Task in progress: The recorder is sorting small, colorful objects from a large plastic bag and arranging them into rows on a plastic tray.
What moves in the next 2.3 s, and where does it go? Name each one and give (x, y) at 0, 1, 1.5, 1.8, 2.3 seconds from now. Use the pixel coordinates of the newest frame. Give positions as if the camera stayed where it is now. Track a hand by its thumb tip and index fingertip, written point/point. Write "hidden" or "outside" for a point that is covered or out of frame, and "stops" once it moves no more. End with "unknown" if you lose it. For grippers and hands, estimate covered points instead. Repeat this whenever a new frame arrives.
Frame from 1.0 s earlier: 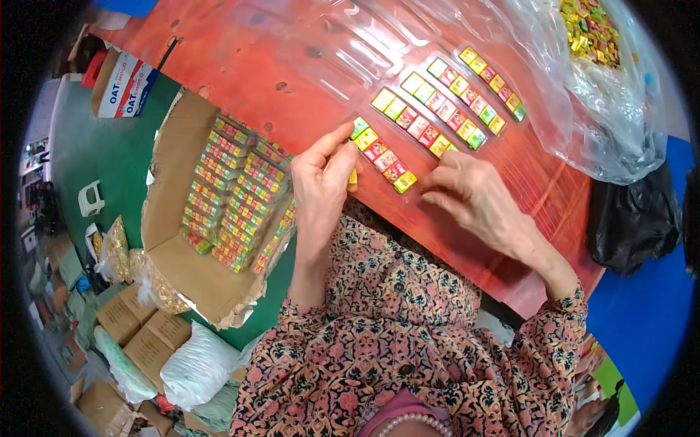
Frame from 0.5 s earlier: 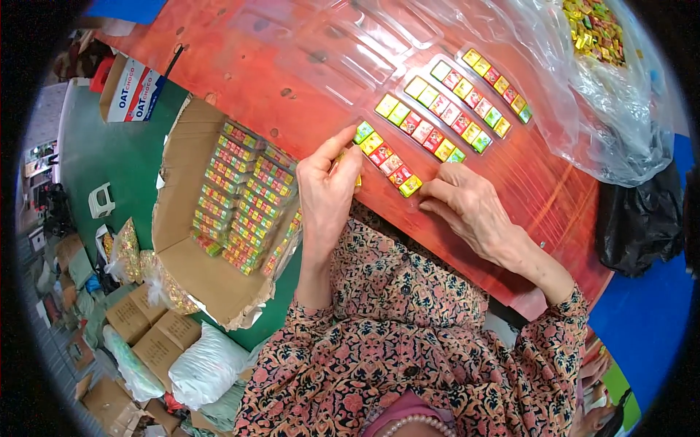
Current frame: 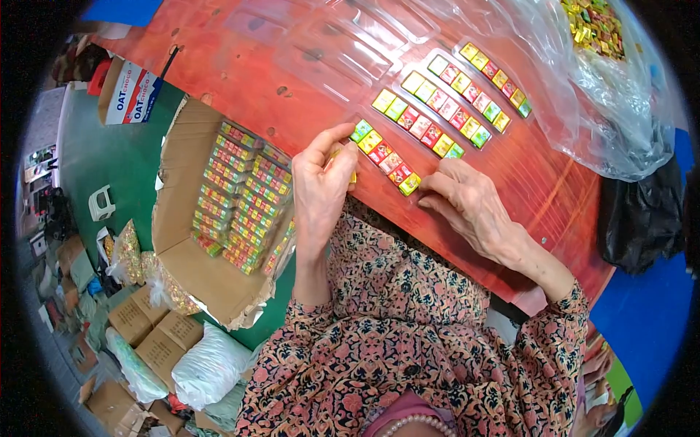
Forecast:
yellow-green wrapped candy: hidden (452, 171) (417, 127) (442, 141) (435, 183)
handful of yellow wrapped candies: (351, 177) (337, 185) (346, 190) (339, 196) (353, 205)
left hand: (351, 146)/(355, 132) (329, 152)/(340, 139) (341, 159)/(351, 144) (334, 163)/(350, 149) (350, 172)/(361, 158)
right hand: (427, 204)/(434, 196) (445, 172)/(436, 151) (422, 132)/(420, 118) (445, 145)/(441, 129) (445, 192)/(440, 172)

